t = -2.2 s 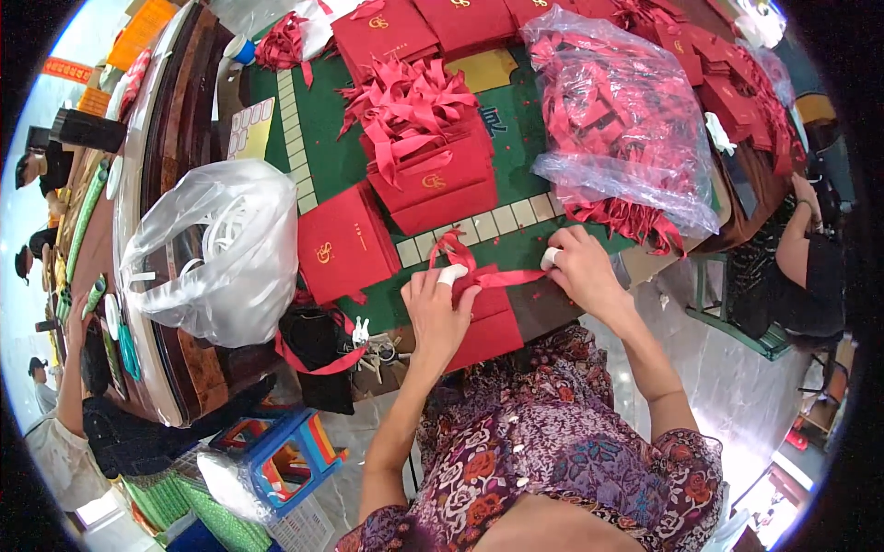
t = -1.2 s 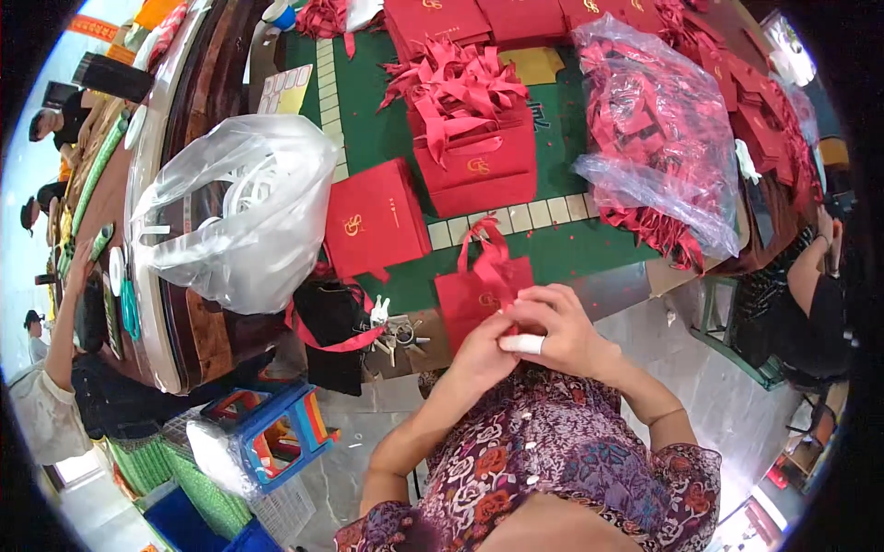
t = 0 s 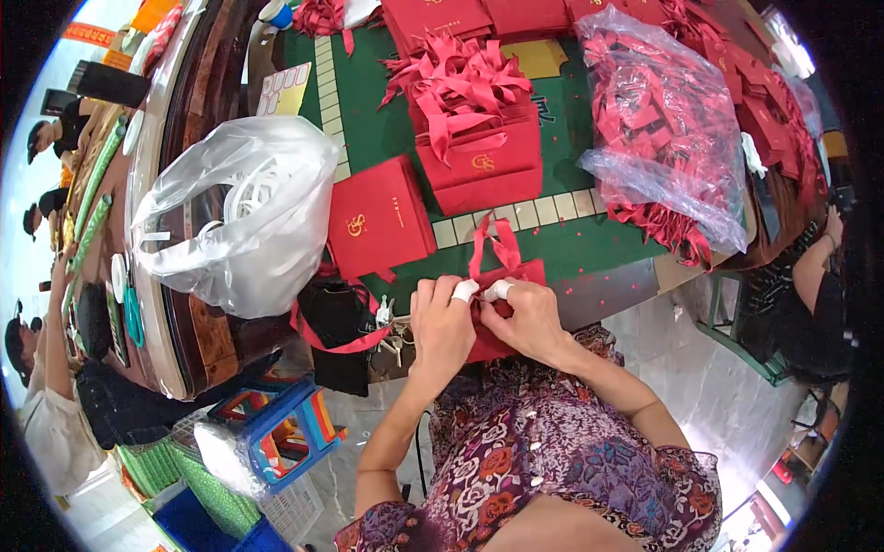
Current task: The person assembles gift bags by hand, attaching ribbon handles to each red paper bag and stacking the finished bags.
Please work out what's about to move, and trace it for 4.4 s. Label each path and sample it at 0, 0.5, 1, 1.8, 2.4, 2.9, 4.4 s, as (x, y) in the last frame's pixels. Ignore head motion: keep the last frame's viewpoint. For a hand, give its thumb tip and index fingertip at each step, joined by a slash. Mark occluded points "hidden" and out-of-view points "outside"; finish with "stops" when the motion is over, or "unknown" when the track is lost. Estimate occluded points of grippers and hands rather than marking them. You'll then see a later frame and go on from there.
red paper gift bag: (495, 312) (503, 308) (518, 300) (517, 301) (511, 307) (516, 305) (526, 328)
red ribbon handle: (486, 293) (487, 297) (493, 294) (490, 297) (495, 307) (490, 304) (521, 317)
left hand: (469, 298)/(470, 284) (468, 296)/(472, 288) (479, 294)/(474, 281) (483, 302)/(480, 288) (472, 297)/(471, 286) (473, 297)/(473, 288) (500, 321)/(502, 308)
right hand: (484, 306)/(490, 298) (493, 304)/(500, 302) (497, 310)/(504, 303) (494, 301)/(503, 296) (505, 308)/(509, 300) (497, 303)/(503, 299) (509, 298)/(515, 291)

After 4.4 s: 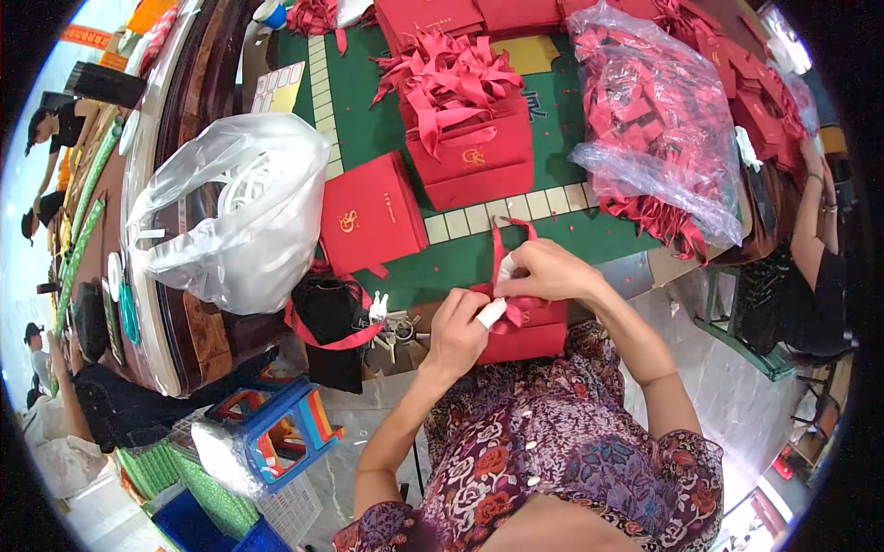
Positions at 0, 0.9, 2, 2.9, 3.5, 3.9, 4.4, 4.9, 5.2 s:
red paper gift bag: (519, 323) (517, 319) (513, 304) (513, 311) (473, 195) (474, 141) (474, 152) stops
red ribbon handle: (514, 312) (513, 311) (508, 301) (513, 277) hidden hidden hidden hidden hidden
left hand: (493, 316)/(495, 303) (478, 271)/(463, 259) (480, 268)/(464, 246) (479, 308)/(464, 263) (508, 232)/(494, 198) (497, 183)/(477, 148) (409, 258)/(383, 236) (436, 202)/(383, 166) (464, 123)/(424, 95)
right hand: (502, 293)/(508, 286) (510, 253)/(517, 244) (509, 242)/(506, 238) (517, 254)/(522, 260) (451, 160)/(449, 125) (507, 195)/(503, 176) (460, 239)/(455, 215) (491, 164)/(548, 108) (476, 160)/(526, 99)

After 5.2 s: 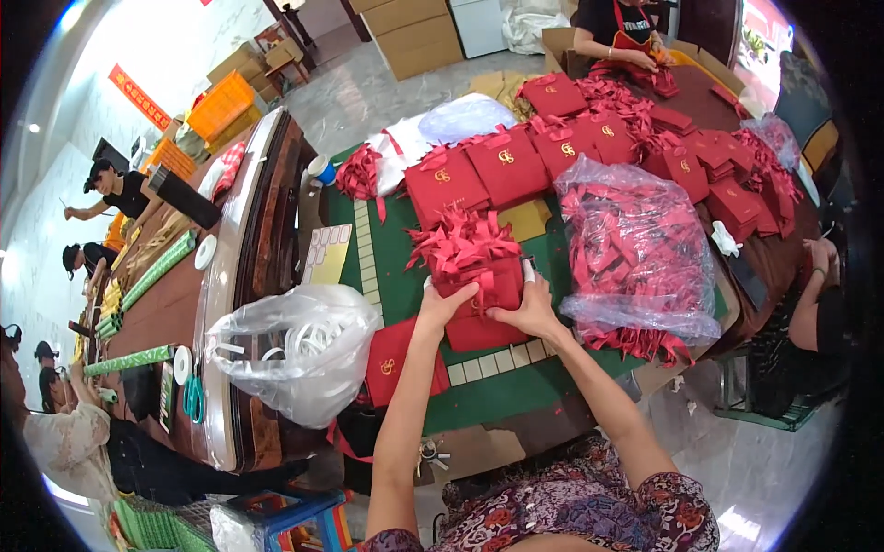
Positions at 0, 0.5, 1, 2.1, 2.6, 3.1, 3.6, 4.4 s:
red paper gift bag: (483, 306) (496, 297) (496, 290) (547, 288) (542, 299) stops
stack of red gift bags with ribbon handles: (477, 279) (492, 270) (491, 267) (539, 262) (539, 270) stops
red paper gift bag: (398, 362) (398, 362) (398, 362) (398, 362) (405, 358) (484, 387) (509, 400) (506, 405)
left hand: (478, 287)/(448, 261) (489, 278)/(476, 263) (484, 274)/(477, 266) (533, 268)/(486, 261) (489, 322)/(445, 289) (454, 409)/(441, 389) (519, 445)/(518, 417) (506, 405)/(522, 400)
right hand: (490, 315)/(529, 258) (505, 300)/(536, 254) (500, 268)/(518, 237) (524, 356)/(523, 337) (433, 378)/(445, 357) (520, 398)/(525, 389) (598, 353)/(603, 340) (535, 443)/(534, 432)

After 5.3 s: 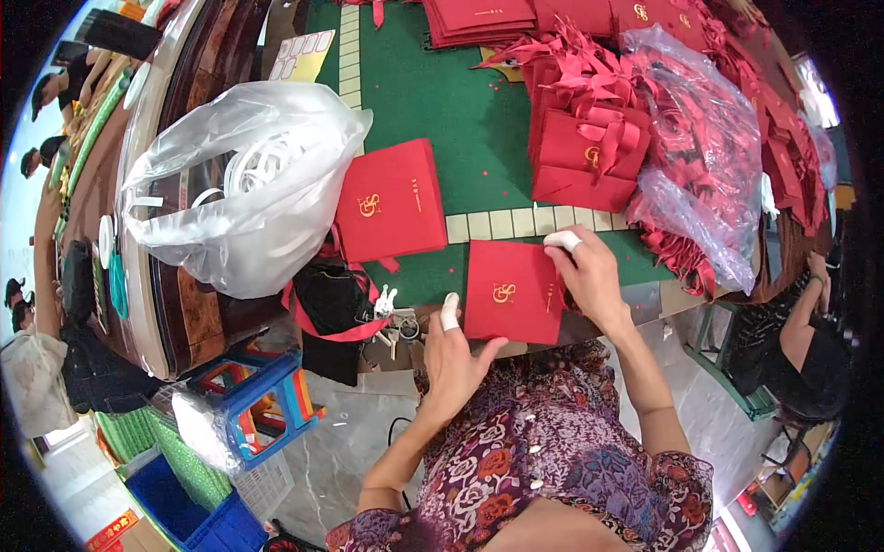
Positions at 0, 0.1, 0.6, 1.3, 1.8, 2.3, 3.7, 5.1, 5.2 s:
red paper gift bag: (514, 293) (517, 292) (524, 294) (524, 304) (527, 307) (528, 306) (537, 326) (503, 293) (503, 293)
red ribbon handle: (602, 304) (606, 306) (626, 318) hidden hidden hidden (570, 320) (547, 289) (547, 289)
left hand: (494, 334)/(451, 297) (495, 332)/(454, 294) (519, 288)/(494, 245) (517, 289)/(516, 259) (515, 289)/(518, 265) (518, 289)/(524, 261) (539, 309)/(540, 299) (503, 308)/(509, 307) (506, 306)/(513, 305)
right hand: (557, 252)/(558, 243) (555, 259)/(557, 252) (552, 283)/(551, 269) (540, 272)/(543, 265) (550, 273)/(551, 266) (536, 274)/(542, 265) (540, 265)/(539, 265) (555, 278)/(553, 277) (552, 277)/(549, 276)

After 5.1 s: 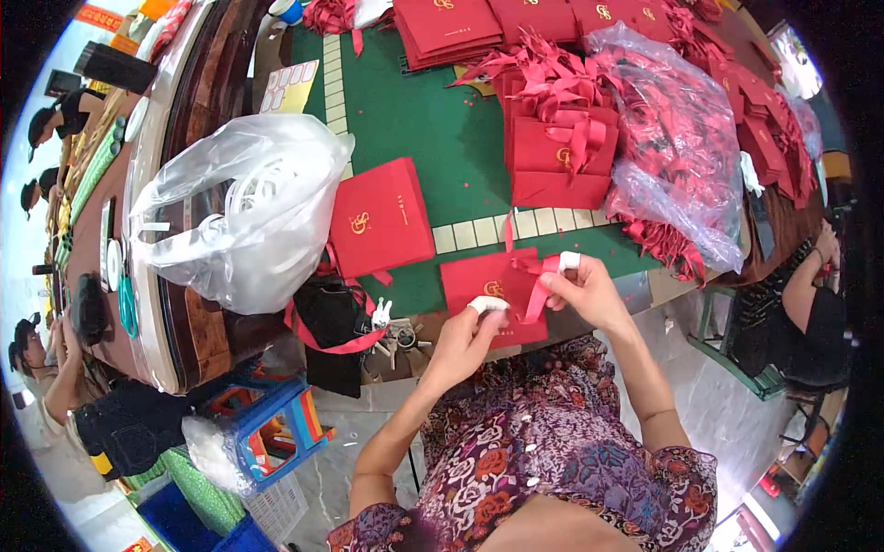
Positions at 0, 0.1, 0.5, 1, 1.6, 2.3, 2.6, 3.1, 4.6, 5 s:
red paper gift bag: (493, 297) (493, 297) (493, 297) (491, 302) (513, 306) (516, 311) (517, 316) (514, 314) (531, 324) (521, 322)
red ribbon handle: (536, 290) (536, 290) (524, 298) (550, 271) (558, 267) (560, 267) (567, 280) (567, 281) (544, 324) (533, 318)
left hand: (495, 311)/(501, 310) (498, 309)/(505, 308) (490, 307)/(487, 303) (468, 302)/(443, 269) (483, 298)/(475, 276) (492, 303)/(488, 277) (486, 298)/(487, 287) (485, 295)/(487, 290) (501, 312)/(501, 305) (494, 306)/(492, 298)
right hand: (542, 277)/(541, 277) (539, 277)/(537, 277) (537, 296)/(548, 271) (498, 291)/(503, 284) (504, 289)/(511, 283) (509, 297)/(513, 288) (506, 301)/(513, 296) (499, 304)/(510, 300) (508, 291)/(517, 281) (502, 280)/(505, 277)

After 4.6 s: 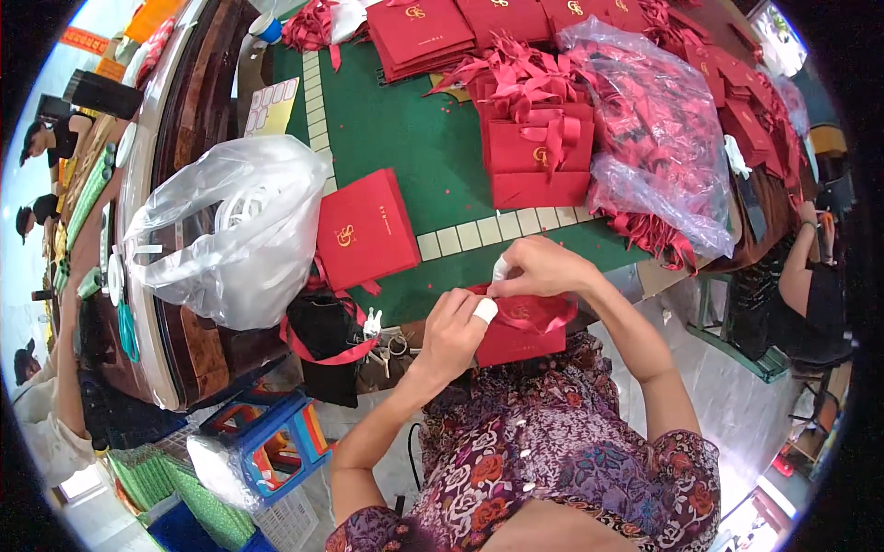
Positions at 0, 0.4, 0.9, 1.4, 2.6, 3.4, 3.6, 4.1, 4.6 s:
red paper gift bag: (519, 324) (510, 323) (517, 327) (516, 325) (476, 343) (475, 305) stops
red ribbon handle: (533, 323) (522, 319) (522, 318) (518, 317) (481, 281) (476, 229) stops
red ribbon handle: hidden hidden hidden hidden hidden (523, 259) (513, 261) (507, 270) (505, 281)
left hand: (488, 314)/(487, 307) (482, 309)/(478, 301) (489, 273)/(468, 260) (488, 260)/(485, 259) (457, 349)/(429, 288) (514, 305)/(503, 283) (497, 290)/(500, 282) (488, 298)/(480, 299) (502, 319)/(498, 319)
right hand: (494, 293)/(502, 283) (488, 282)/(492, 280) (506, 252)/(520, 249) (510, 249)/(505, 245) (528, 229)/(525, 218) (525, 283)/(526, 271) (513, 296)/(513, 283) (557, 307)/(558, 296) (514, 276)/(527, 275)

